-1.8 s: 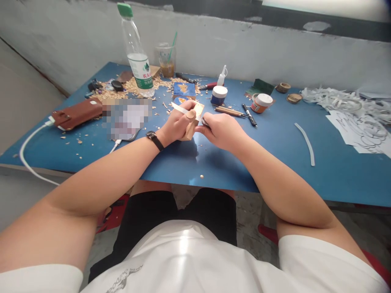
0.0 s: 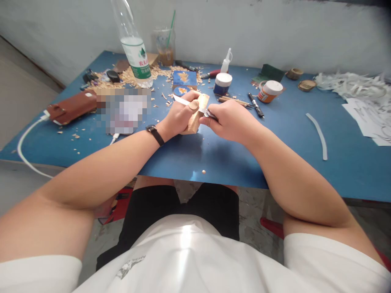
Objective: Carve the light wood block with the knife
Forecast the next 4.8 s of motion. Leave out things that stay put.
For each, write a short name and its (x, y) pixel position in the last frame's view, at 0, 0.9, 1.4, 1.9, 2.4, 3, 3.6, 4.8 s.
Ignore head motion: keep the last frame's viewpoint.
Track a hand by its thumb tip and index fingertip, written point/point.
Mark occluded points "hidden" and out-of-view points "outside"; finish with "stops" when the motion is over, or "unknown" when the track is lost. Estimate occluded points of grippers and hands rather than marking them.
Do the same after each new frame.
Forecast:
knife with red and black handle: (204, 112) (203, 113) (211, 105) (206, 110) (205, 112) (206, 109) (203, 111) (207, 113)
right hand: (198, 120)/(208, 123) (195, 121)/(206, 125) (193, 115)/(213, 120) (195, 118)/(212, 125) (194, 122)/(210, 128) (192, 113)/(210, 121) (196, 122)/(203, 125) (200, 123)/(216, 122)

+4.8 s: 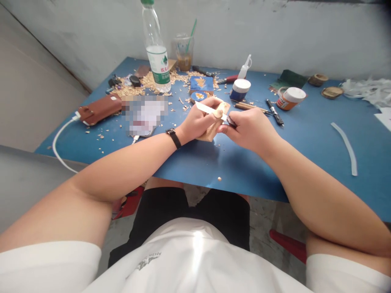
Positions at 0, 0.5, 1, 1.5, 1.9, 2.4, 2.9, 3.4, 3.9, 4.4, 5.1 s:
left hand: (223, 110)/(222, 112) (220, 97)/(216, 111) (226, 110)/(226, 118) (227, 103)/(223, 114) (225, 110)/(227, 117) (227, 103)/(224, 114) (219, 101)/(219, 114) (222, 106)/(223, 111) (221, 106)/(221, 113) (223, 104)/(222, 111) (222, 109)/(223, 112)
right hand: (217, 128)/(234, 128) (217, 125)/(241, 125) (220, 130)/(239, 131) (220, 130)/(239, 130) (222, 130)/(236, 132) (219, 124)/(236, 129) (213, 126)/(228, 129) (217, 123)/(233, 129) (216, 126)/(232, 130) (214, 120)/(231, 128) (214, 123)/(228, 129)

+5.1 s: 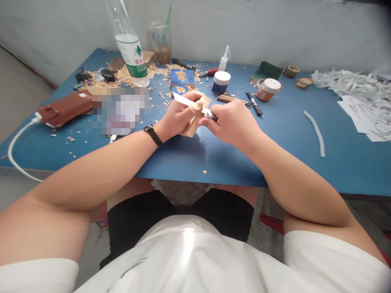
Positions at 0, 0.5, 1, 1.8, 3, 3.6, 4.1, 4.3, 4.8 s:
light wood block: (195, 121) (193, 118) (193, 120) (192, 118) (194, 119) (190, 118) (188, 116) (192, 119) (191, 122)
knife with red and black handle: (206, 112) (212, 107) (203, 112) (200, 111) (205, 109) (210, 104) (214, 103) (218, 98) (215, 99)
left hand: (201, 102)/(205, 106) (198, 91)/(196, 103) (197, 103)/(204, 104) (202, 102)/(204, 106) (204, 100)/(205, 108) (203, 90)/(197, 103) (196, 82)/(185, 101) (202, 100)/(196, 103) (190, 120)/(187, 116)
right hand: (196, 118)/(211, 122) (197, 113)/(215, 118) (197, 118)/(209, 120) (194, 118)/(205, 120) (193, 119)/(209, 119) (191, 111)/(211, 115) (187, 111)/(215, 117) (193, 104)/(221, 112) (202, 105)/(221, 109)

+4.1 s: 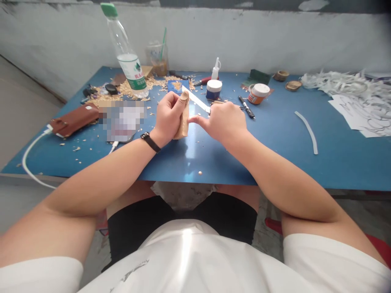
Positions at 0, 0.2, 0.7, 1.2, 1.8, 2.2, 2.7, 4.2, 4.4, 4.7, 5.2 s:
light wood block: (183, 122) (186, 124) (185, 127) (184, 117) (181, 108) (179, 113) (180, 113) hidden (171, 123) (173, 124) (175, 95)
knife with red and black handle: (207, 109) (210, 105) (208, 106) (209, 98) (203, 106) (200, 105) (200, 105) (181, 92) (183, 92) (183, 92) (200, 77)
left hand: (187, 92)/(180, 108) (192, 107)/(190, 110) (184, 125)/(182, 122) (182, 120)/(177, 121) (188, 111)/(186, 105) (182, 120)/(189, 104) (184, 121)/(190, 104) unknown
right hand: (182, 117)/(209, 122) (187, 111)/(214, 117) (197, 112)/(215, 114) (204, 107)/(213, 106) (196, 109)/(205, 113) (191, 106)/(203, 113) (192, 108)/(204, 114) (168, 116)/(176, 104) (168, 119)/(176, 104) (165, 119)/(177, 102) (181, 76)/(194, 87)

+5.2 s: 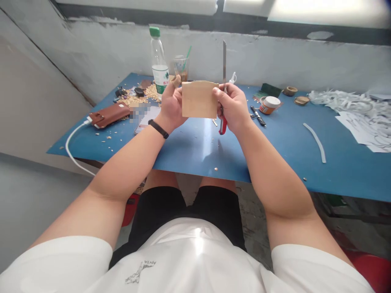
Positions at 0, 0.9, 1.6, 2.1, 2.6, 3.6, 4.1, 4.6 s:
light wood block: (200, 99) (199, 98) (181, 112) (184, 115) (188, 120) (186, 119) (185, 119) (186, 123)
knife with red and black handle: (224, 85) hidden (212, 97) (210, 98) (202, 100) (200, 98) (196, 103) (202, 112)
left hand: (176, 74)/(198, 83) (187, 73)/(200, 84) (189, 85)/(194, 104) (198, 85)/(195, 109) (201, 97)/(200, 106) (200, 91)/(196, 109) (196, 92)/(198, 108) (204, 105)/(201, 112)

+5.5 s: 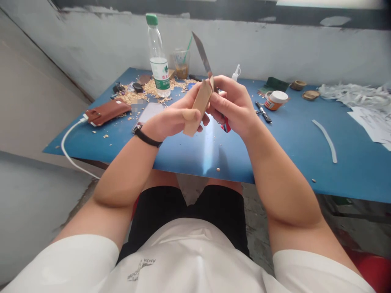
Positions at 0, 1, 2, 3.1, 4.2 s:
light wood block: (199, 107) (196, 112) (199, 117) (191, 114) hidden
knife with red and black handle: (211, 81) (208, 89) (211, 110) (210, 103) (199, 105)
left hand: (204, 109)/(215, 94) (202, 112)/(212, 94) (203, 92)/(205, 98) (193, 76)/(204, 102) unknown
right hand: (209, 88)/(201, 94) (199, 99)/(200, 93) (206, 116)/(221, 118) (197, 109)/(213, 112) (192, 112)/(194, 109)

